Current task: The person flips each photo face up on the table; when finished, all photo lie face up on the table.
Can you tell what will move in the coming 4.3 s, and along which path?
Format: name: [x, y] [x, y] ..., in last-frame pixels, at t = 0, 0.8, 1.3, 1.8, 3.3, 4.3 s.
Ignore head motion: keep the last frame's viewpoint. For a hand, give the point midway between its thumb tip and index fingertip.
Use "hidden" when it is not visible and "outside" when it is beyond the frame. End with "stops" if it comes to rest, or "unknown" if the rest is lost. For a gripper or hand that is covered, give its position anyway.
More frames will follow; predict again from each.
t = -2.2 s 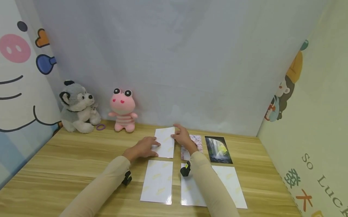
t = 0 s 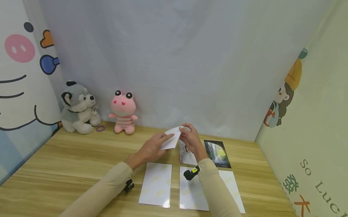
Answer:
potted plant photo: [172, 138] [169, 138] [170, 139] [170, 137] [164, 134] [165, 144]
left hand: [170, 140] [170, 135] [169, 135] [167, 131] [157, 126] [159, 129]
right hand: [178, 125] [177, 125] [177, 125] [177, 122] [176, 132] [176, 133]

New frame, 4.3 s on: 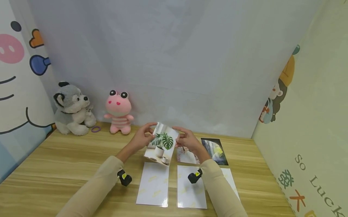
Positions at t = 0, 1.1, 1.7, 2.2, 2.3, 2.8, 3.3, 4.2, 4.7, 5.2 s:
left hand: [155, 129] [150, 127] [150, 128] [151, 135] [152, 137] [152, 141] [152, 143] [152, 143] [159, 140] [187, 158]
right hand: [172, 132] [171, 132] [170, 137] [169, 139] [169, 140] [167, 142] [166, 143] [170, 142] [188, 143] [212, 151]

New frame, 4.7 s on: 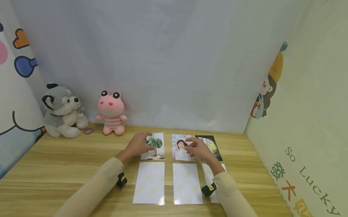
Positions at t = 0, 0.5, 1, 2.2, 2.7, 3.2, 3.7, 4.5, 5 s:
aurora group photo: [212, 180] [212, 180] [212, 180] [217, 180] [218, 180] [219, 179] [220, 175] [217, 164] [217, 162]
left hand: [153, 140] [182, 156] [206, 179] [211, 188] [211, 188] [212, 186] [219, 181] [224, 173] [220, 166]
right hand: [183, 141] [207, 148] [217, 157] [220, 158] [219, 161] [221, 158] [223, 155] [225, 147] [224, 146]

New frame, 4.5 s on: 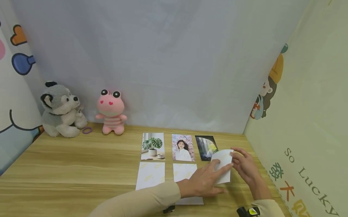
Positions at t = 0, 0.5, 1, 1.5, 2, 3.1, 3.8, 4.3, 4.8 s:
aurora group photo: [221, 166] [222, 163] [223, 158] [223, 158] [221, 157] [214, 157] [213, 159] [214, 161] [216, 167]
left hand: [225, 174] [220, 166] [217, 163] [216, 159] [212, 155] [200, 143] [200, 145] [199, 145] [205, 149]
right hand: [225, 148] [224, 147] [223, 146] [224, 146] [223, 147] [220, 152] stops

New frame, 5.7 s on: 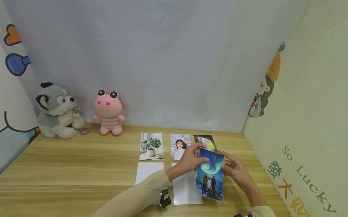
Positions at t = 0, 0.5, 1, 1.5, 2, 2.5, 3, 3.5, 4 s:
aurora group photo: [210, 174] [209, 170] [210, 170] [215, 172] [218, 177] [220, 182] [220, 182] [219, 182] [217, 185]
left hand: [205, 151] [201, 148] [202, 148] [204, 155] [205, 170] [206, 176] [207, 178] stops
right hand: [214, 154] [216, 155] [216, 161] [221, 164] [223, 167] [222, 171] stops

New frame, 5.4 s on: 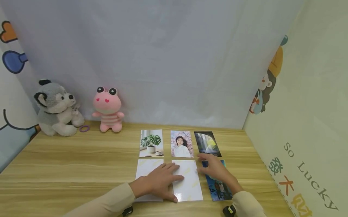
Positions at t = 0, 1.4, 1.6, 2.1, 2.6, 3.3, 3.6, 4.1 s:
photo with white back: [186, 180] [186, 180] [187, 180] [187, 179] [188, 179] [190, 171] [190, 167] [189, 165]
left hand: [179, 184] [178, 185] [178, 185] [178, 185] [178, 186] [188, 172] [193, 175] [195, 171]
right hand: [193, 159] [188, 159] [187, 158] [188, 155] [190, 156] [194, 149] [194, 147] [193, 146]

